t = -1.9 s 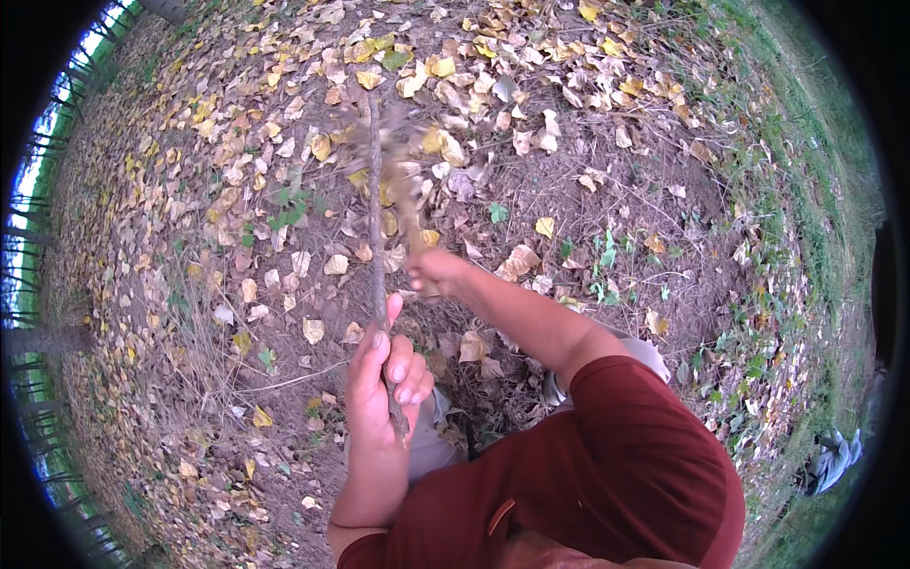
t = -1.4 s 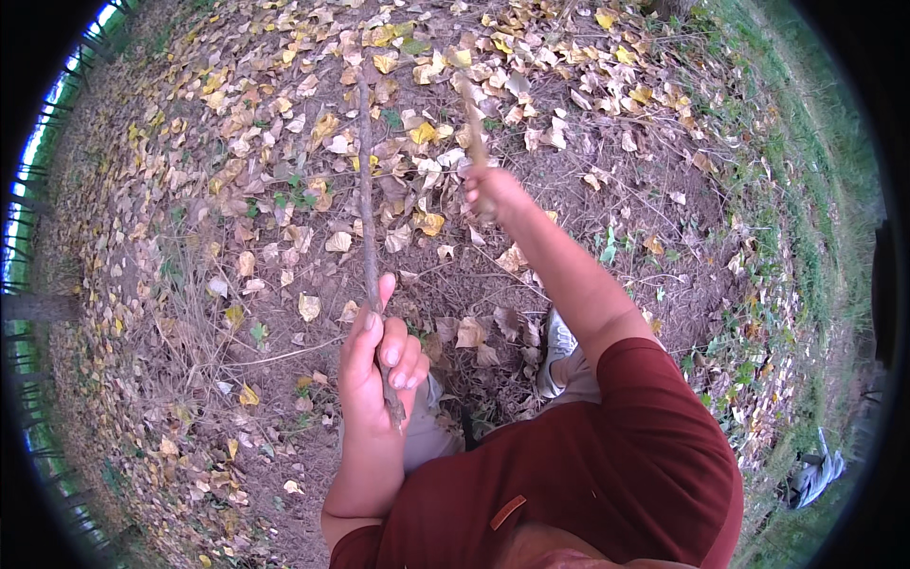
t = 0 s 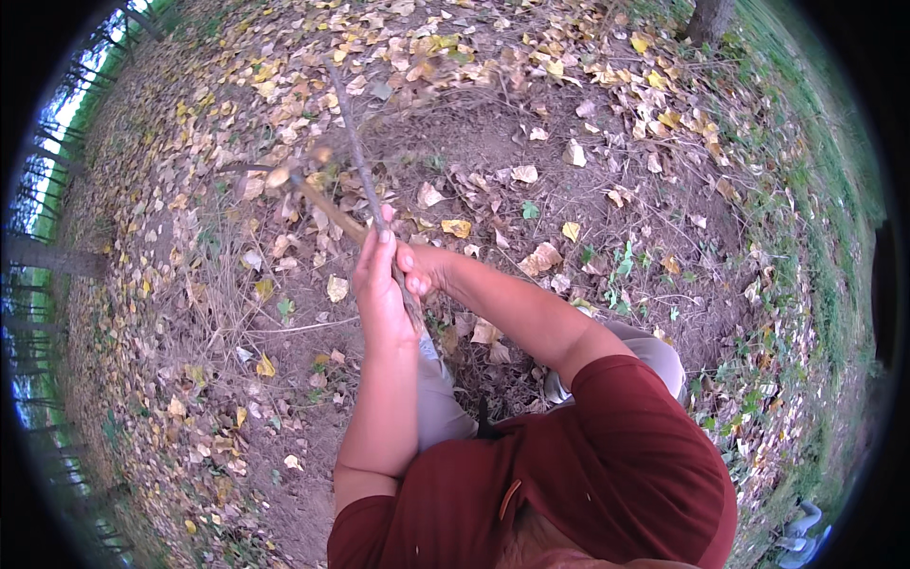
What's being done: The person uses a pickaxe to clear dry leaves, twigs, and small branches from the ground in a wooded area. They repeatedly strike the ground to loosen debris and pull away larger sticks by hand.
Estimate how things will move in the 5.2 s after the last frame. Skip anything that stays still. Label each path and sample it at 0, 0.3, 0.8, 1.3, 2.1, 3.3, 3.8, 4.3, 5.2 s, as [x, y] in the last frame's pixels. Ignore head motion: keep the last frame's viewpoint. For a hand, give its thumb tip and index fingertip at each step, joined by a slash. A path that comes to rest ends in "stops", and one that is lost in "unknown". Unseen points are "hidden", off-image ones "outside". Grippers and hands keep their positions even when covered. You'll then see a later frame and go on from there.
wooden-handled sickle: [336, 213] [442, 186] [589, 202] [526, 200] [538, 208] [564, 254] [593, 275] [659, 289] [751, 372]
long thin stick: [367, 185] [346, 188] [474, 256] hidden hidden [289, 350] [319, 298] [404, 179] [452, 176]
left hand: [382, 238]/[387, 213] [363, 229]/[370, 206] [435, 284]/[441, 276] [321, 255]/[322, 250] [283, 261]/[276, 266] [342, 369]/[341, 371] [308, 392]/[311, 397] [370, 280]/[378, 287] [405, 262]/[409, 272]
right hand: [392, 264]/[398, 263] [462, 247]/[468, 249] [605, 251]/[603, 251] [569, 257]/[565, 256] [575, 257]/[571, 255] [561, 292]/[573, 300] [565, 286]/[567, 288] [666, 273]/[666, 277] [724, 361]/[722, 362]

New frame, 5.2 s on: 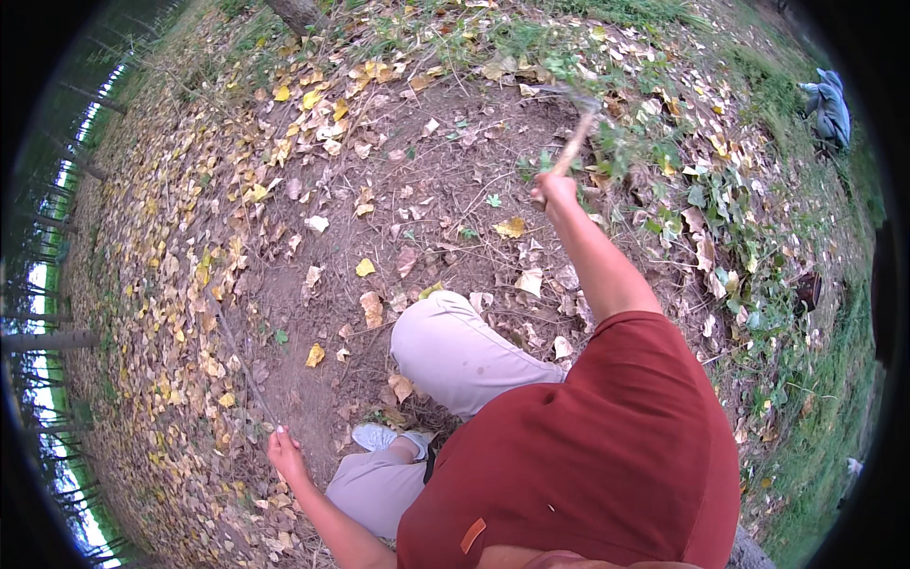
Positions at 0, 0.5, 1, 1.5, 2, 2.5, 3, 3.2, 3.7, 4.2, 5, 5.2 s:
wooden-handled sickle: [573, 145] [297, 244] [266, 409] [260, 438] [251, 407] [259, 315] [256, 306] [257, 304] [239, 228] [244, 187] [296, 143] [363, 113]
long thin stick: [245, 367] [246, 315] [211, 401] [202, 428] [208, 395] [231, 292] [239, 282] [237, 281] [217, 207] [224, 154] [188, 221] [192, 235]
left hand: [280, 429]/[290, 429] [279, 341]/[284, 342] [260, 400]/[268, 388] [247, 428]/[254, 414] [249, 400]/[254, 392] [264, 315]/[268, 314] [268, 317]/[272, 314] [269, 314]/[272, 312] [251, 240]/[254, 240] [253, 198]/[257, 198] [218, 262]/[227, 260] [214, 260]/[227, 262]
right hand: [540, 178]/[543, 180] [371, 303]/[371, 282] [464, 278]/[455, 261] [542, 381]/[548, 377] [476, 357]/[488, 355] [460, 337]/[478, 341] [417, 275]/[435, 279] [416, 255]/[433, 260] [443, 246]/[459, 253] [253, 176]/[260, 184] [287, 124]/[289, 127] [364, 134]/[364, 135]

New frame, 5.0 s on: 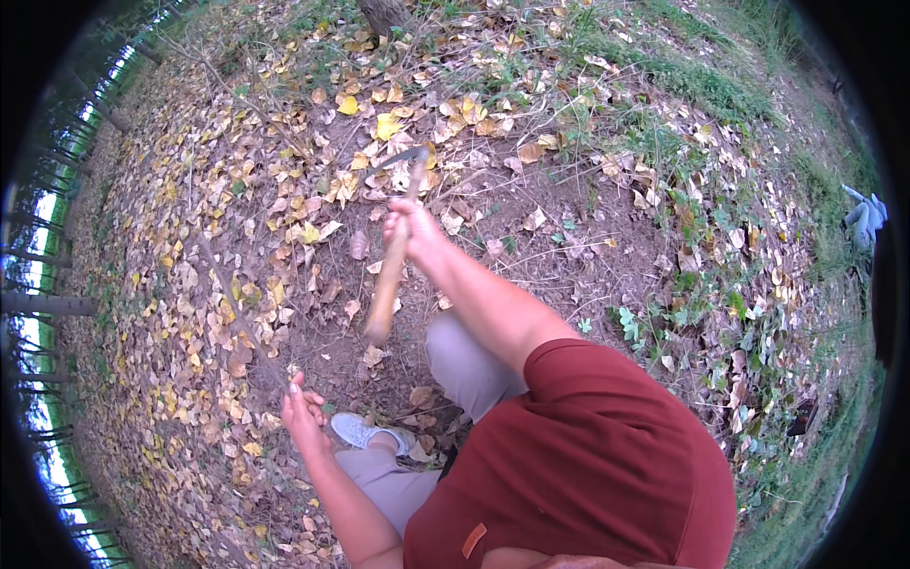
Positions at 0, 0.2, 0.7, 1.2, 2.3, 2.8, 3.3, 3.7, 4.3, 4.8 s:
wooden-handled sickle: [401, 235] [492, 212] [627, 167] [522, 189] [533, 184] [550, 205] [589, 156] [607, 120] [531, 160] [593, 122]
long thin stick: [242, 316] [249, 338] [250, 342] hidden [255, 348] [254, 353] [251, 385] [248, 400] [252, 392] [252, 407]
left hand: [293, 386]/[300, 376] [289, 385]/[300, 377] [263, 391]/[273, 382] [261, 407]/[269, 399] [277, 395]/[285, 390] [284, 387]/[294, 383] [277, 416]/[285, 408] [274, 429]/[281, 422] [275, 421]/[284, 416] [273, 435]/[280, 430]
right hand: [391, 203]/[391, 205] [488, 241]/[490, 246] [597, 207]/[598, 208] [509, 234]/[509, 236] [507, 219]/[509, 219] [539, 252]/[541, 254] [563, 183]/[568, 189] [567, 145]/[570, 149] [523, 211]/[524, 213] [558, 142]/[559, 146]

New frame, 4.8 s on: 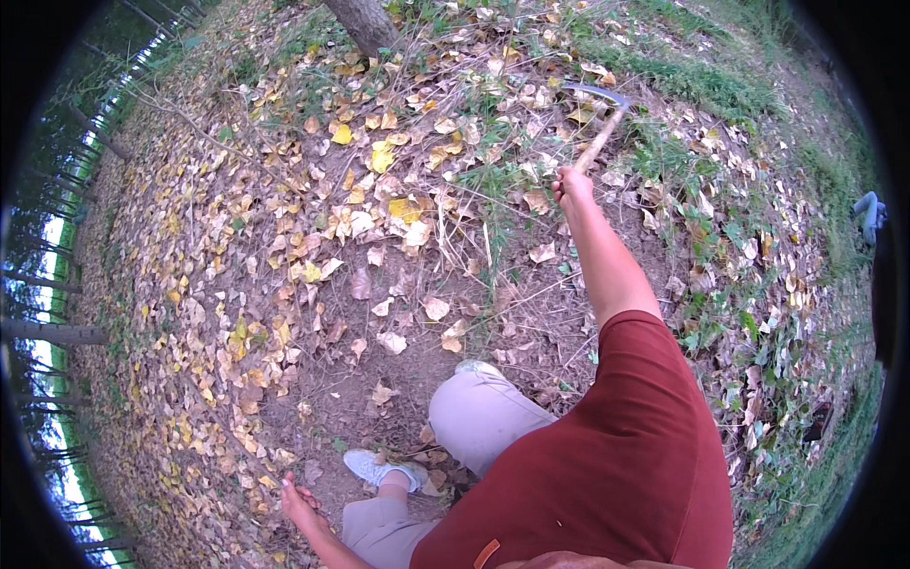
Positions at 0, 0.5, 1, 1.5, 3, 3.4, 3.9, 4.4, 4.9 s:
wooden-handled sickle: [597, 145] [477, 228] [550, 161] [460, 249] [643, 212] [780, 274] [649, 294] [742, 278] [545, 267]
long thin stick: [262, 455] [262, 444] [258, 447] [247, 433] [300, 356] [305, 366] [311, 378] [312, 384] [305, 386]
left hand: [284, 482]/[291, 475] [286, 471]/[293, 465] [287, 474]/[295, 468] [286, 473]/[295, 467] [297, 403]/[305, 396] [287, 408]/[294, 412] [315, 423]/[312, 434] stops
right hand: [560, 169]/[562, 173] [488, 280]/[491, 279] [515, 197]/[517, 201] [482, 317]/[482, 309] [606, 289]/[609, 290] [741, 261]/[741, 265] [595, 317]/[597, 320] [694, 269]/[696, 273] [535, 339]/[539, 342]

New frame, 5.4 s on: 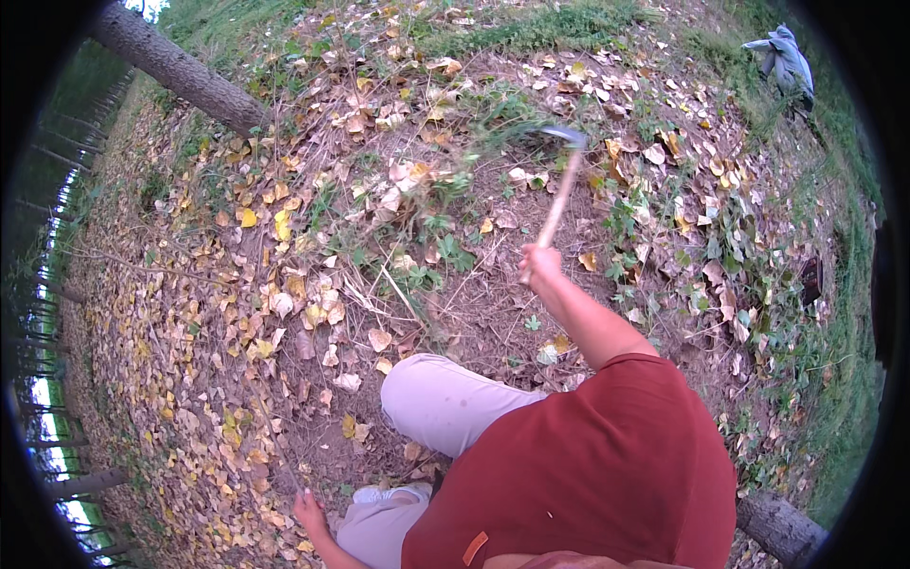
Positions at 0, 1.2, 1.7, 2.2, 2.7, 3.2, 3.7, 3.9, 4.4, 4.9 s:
wooden-handled sickle: [560, 202] [483, 245] [560, 166] [415, 256] [550, 201] [409, 294] [541, 175] [550, 155] [383, 287] [466, 206]
long thin stick: [286, 455] [284, 459] [290, 489] [284, 473] [281, 485] [281, 479] [282, 484] [280, 482] [287, 482] [278, 471]
left hand: [306, 492]/[312, 500] [306, 492]/[313, 502] [309, 515]/[316, 521] [304, 503]/[312, 512] [305, 507]/[314, 516] [304, 503]/[312, 510] [306, 507]/[313, 515] stops
right hand: [523, 250]/[527, 250] [480, 294]/[485, 294] [525, 174]/[525, 174] [425, 314]/[429, 313] [514, 224]/[515, 227] [441, 345]/[446, 342] [500, 227]/[502, 228] [501, 178]/[503, 179] [407, 334]/[412, 332] [438, 241]/[441, 242]

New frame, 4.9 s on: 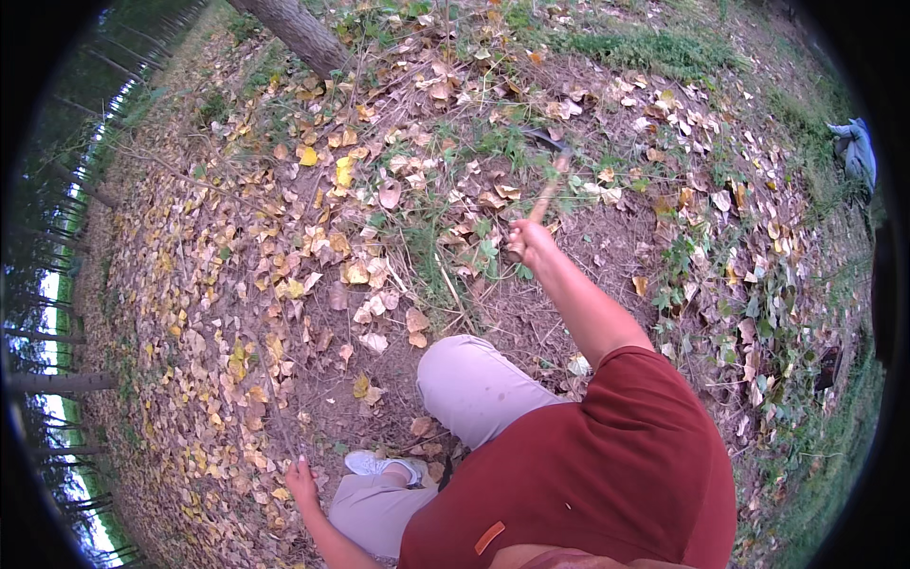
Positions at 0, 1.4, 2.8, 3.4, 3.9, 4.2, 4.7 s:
wooden-handled sickle: [545, 199] [502, 166] [391, 245] [345, 274] [276, 215] [239, 305] [293, 352]
long thin stick: [280, 415] [272, 401] [282, 421] [218, 395] [206, 398] [198, 429] [201, 437]
left hand: [301, 460]/[307, 471] [301, 455]/[308, 462] [302, 463]/[305, 473] [266, 439]/[275, 427] [266, 443]/[272, 437] [257, 458]/[263, 453] [241, 463]/[249, 458]
right hand: [509, 226]/[512, 228] [466, 198]/[466, 200] [358, 287]/[359, 285] [349, 307]/[352, 307] [282, 278]/[286, 276] [273, 358]/[278, 349] [364, 410]/[365, 400]

